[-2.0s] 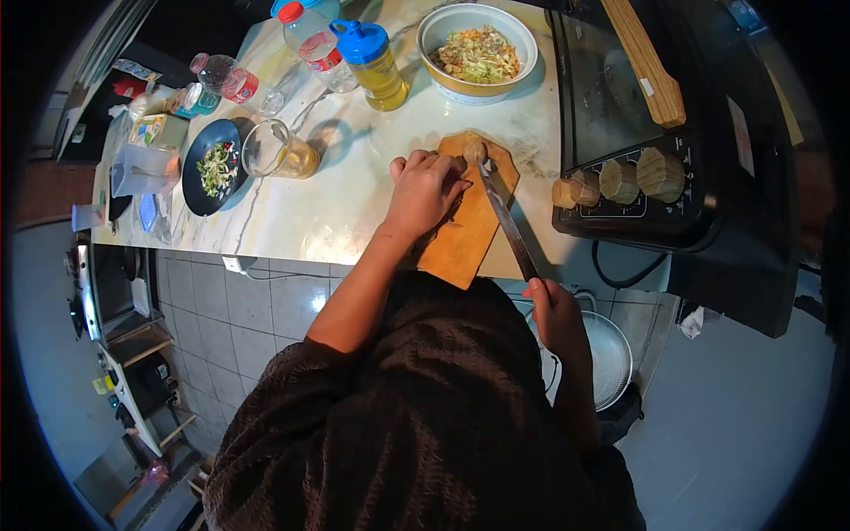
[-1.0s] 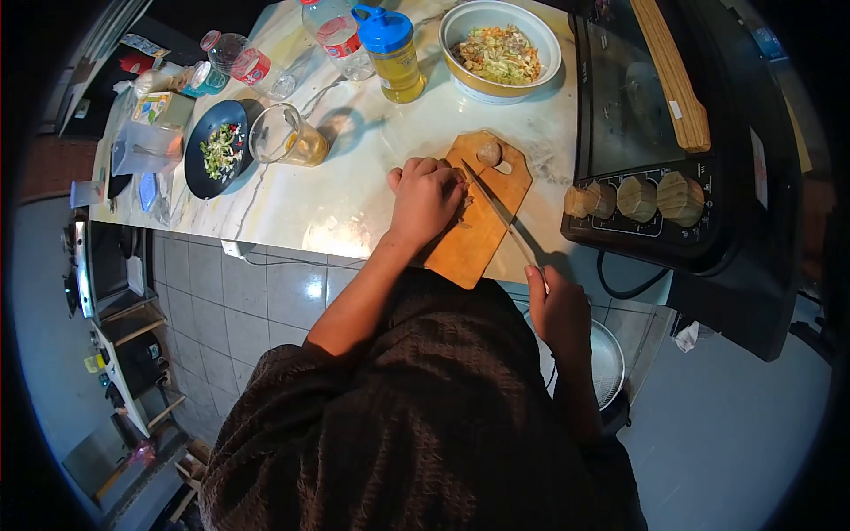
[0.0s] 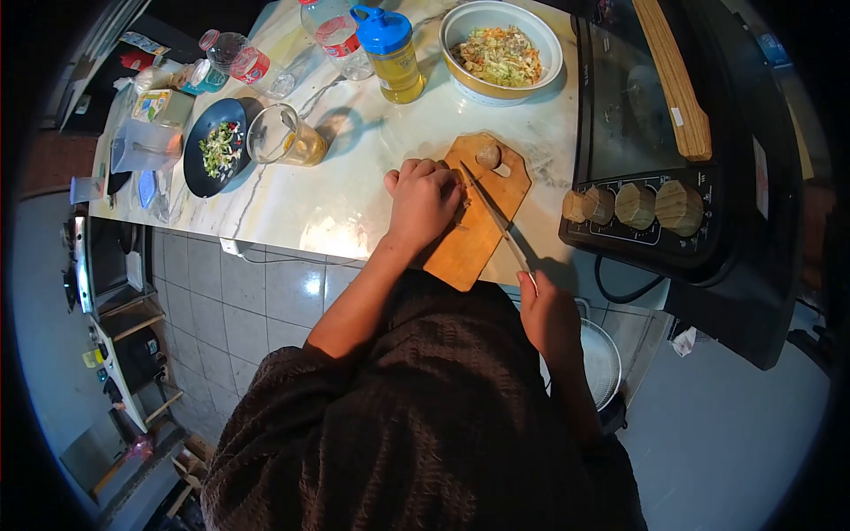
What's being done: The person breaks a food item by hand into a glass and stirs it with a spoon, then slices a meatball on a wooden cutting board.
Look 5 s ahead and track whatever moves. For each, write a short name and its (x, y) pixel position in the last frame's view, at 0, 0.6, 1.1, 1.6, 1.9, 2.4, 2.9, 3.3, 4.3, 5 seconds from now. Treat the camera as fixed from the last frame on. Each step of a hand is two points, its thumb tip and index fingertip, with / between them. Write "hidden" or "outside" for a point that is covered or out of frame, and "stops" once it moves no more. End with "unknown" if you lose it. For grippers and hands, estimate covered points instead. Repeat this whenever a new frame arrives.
kitchen knife: (506, 232) (521, 237) (529, 233) (521, 249) (523, 243) (511, 244) (510, 247) (517, 235) (519, 244) (496, 264)
brown meatball piece: hidden hidden hidden (428, 237) (428, 237) (433, 233) (431, 234) (447, 192) (465, 181) (432, 165)
left hand: (456, 190)/(454, 183) (445, 213)/(446, 204) (434, 217)/(443, 202) (419, 206)/(428, 194) (417, 215)/(423, 203) (424, 230)/(423, 215) (426, 249)/(423, 222) (445, 210)/(438, 184) (470, 195)/(455, 172) (438, 177)/(419, 167)
right hand: (520, 274)/(530, 288) (546, 281)/(550, 298) (552, 278)/(558, 296) (555, 285)/(568, 305) (555, 286)/(565, 305) (543, 285)/(554, 304) (539, 290)/(549, 308) (543, 285)/(549, 302) (542, 296)/(541, 310) (511, 297)/(524, 310)

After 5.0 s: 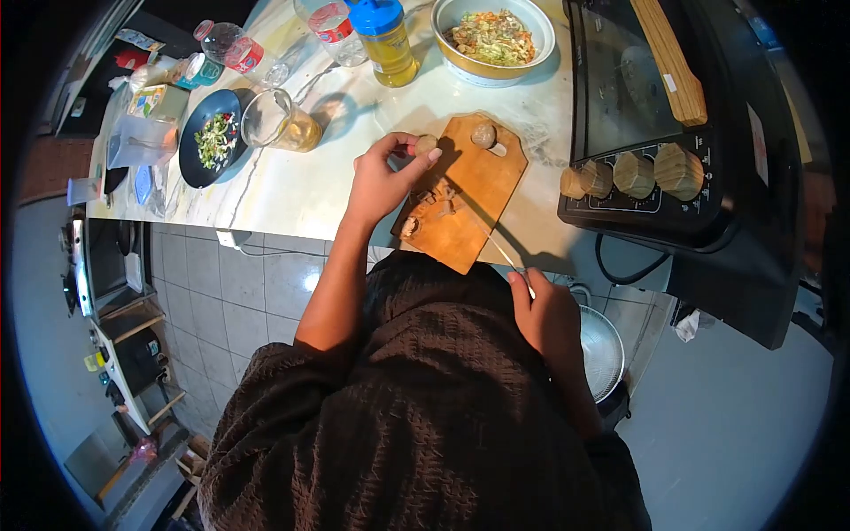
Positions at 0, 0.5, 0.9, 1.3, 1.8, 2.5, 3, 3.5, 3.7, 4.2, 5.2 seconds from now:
kitchen knife: (494, 243) (506, 226) (499, 230) (502, 227) (506, 219) (504, 213) (490, 207) (488, 208) (484, 207) (491, 217) (486, 206)
brown meatball piece: (426, 145) (440, 158) (454, 192) (458, 196) (446, 187) (457, 178) stops
left hand: (433, 155)/(414, 148) (448, 168)/(431, 156) (456, 210)/(451, 182) (460, 213)/(453, 186) (452, 202)/(438, 178) (454, 173)/(439, 165) (454, 187)/(439, 175) stops
right hand: (511, 276)/(525, 290) (531, 268)/(530, 286) (524, 269)/(522, 289) (529, 267)/(527, 287) (533, 263)/(531, 280) (529, 257)/(530, 274) (507, 246)/(517, 260) (500, 246)/(512, 257) (497, 245)/(510, 256) (504, 260)/(516, 269) (499, 247)/(512, 258)

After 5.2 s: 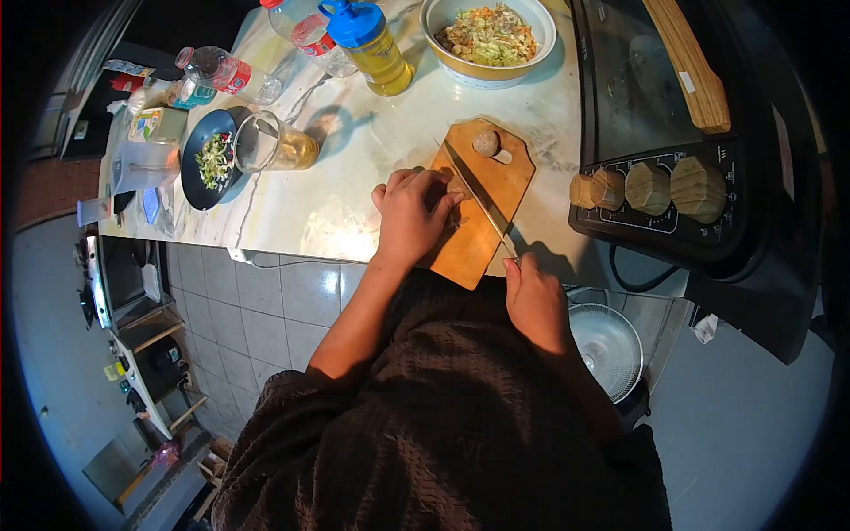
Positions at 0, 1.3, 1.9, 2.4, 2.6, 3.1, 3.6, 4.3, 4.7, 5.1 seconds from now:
kitchen knife: (491, 219) (502, 224) (492, 225) (488, 223) (489, 225) (496, 229) (505, 241) (490, 231) stops
right hand: (506, 263)/(520, 272) (516, 272)/(530, 280) (503, 268)/(519, 277) (501, 270)/(516, 275) (499, 267)/(515, 272) (506, 274)/(521, 278) (517, 293)/(531, 301) (497, 281)/(513, 290) stops

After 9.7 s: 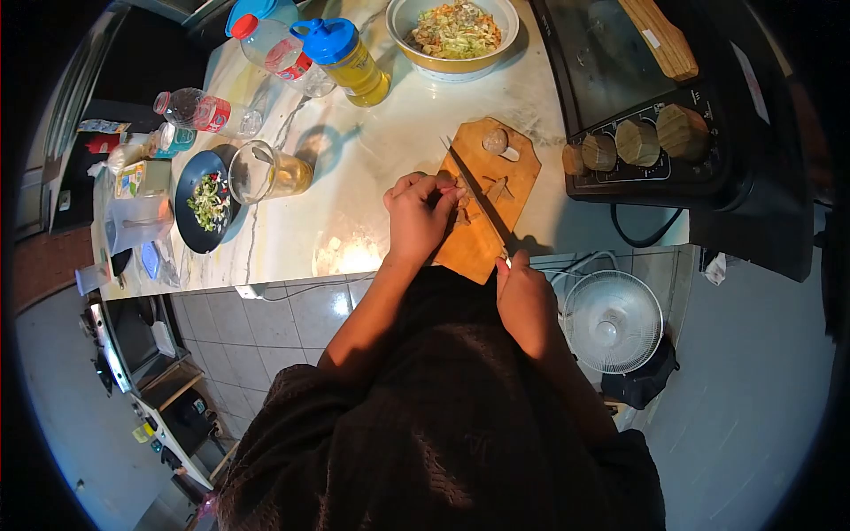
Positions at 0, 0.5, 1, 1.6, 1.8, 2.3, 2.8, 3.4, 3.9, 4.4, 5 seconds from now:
kitchen knife: (483, 215) (492, 225) (491, 220) (486, 218) (483, 218) (500, 237) (490, 229) (487, 227) (488, 228) (513, 248) (539, 219)
brown meatball piece: (460, 190) (461, 189) (462, 188) (458, 189) (457, 188) (464, 192) (464, 194) (461, 194) (461, 193) (463, 196) (498, 196)
left hand: (459, 193)/(448, 186) (457, 189)/(447, 188) (459, 195)/(452, 186) (454, 192)/(450, 187) (454, 192)/(448, 187) (458, 192)/(453, 190) (459, 196)/(455, 190) (456, 196)/(450, 193) (455, 194)/(450, 192) (455, 202)/(453, 194) (491, 209)/(496, 183)
right hand: (498, 263)/(513, 270) (506, 270)/(523, 277) (507, 268)/(523, 274) (500, 267)/(518, 273) (497, 265)/(514, 271) (517, 288)/(531, 296) (506, 278)/(521, 287) (500, 279)/(517, 286) (503, 276)/(520, 282) (523, 286)/(537, 296) (555, 272)/(563, 285)

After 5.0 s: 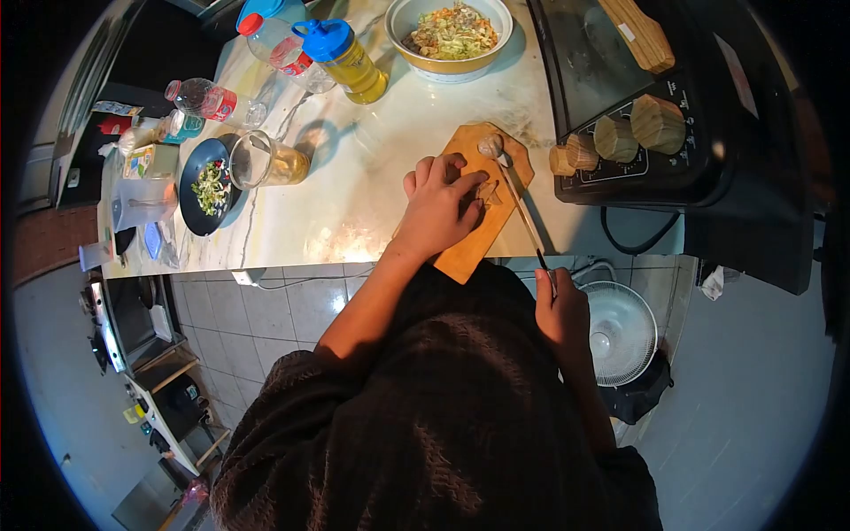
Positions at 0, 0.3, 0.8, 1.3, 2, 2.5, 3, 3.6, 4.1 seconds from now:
kitchen knife: (525, 219) (521, 220) (520, 215) (522, 212) (512, 213) (508, 213) (522, 214) (517, 211) (529, 209)
brown meatball piece: (483, 194) (473, 192) (469, 191) (466, 168) (460, 174) (457, 173) (449, 168) (445, 172) hidden
left hand: (476, 206)/(482, 181) (470, 210)/(466, 187) (479, 204)/(470, 187) (468, 163)/(464, 163) (456, 175)/(447, 172) (454, 176)/(448, 172) (443, 175)/(438, 168) (437, 185)/(440, 167) (480, 208)/(479, 189)
right hand: (538, 272)/(547, 286) (540, 274)/(546, 284) (540, 269)/(547, 278) (542, 264)/(548, 275) (537, 252)/(546, 265) (527, 253)/(540, 265) (555, 260)/(566, 276) (549, 255)/(562, 277) (557, 255)/(564, 271)

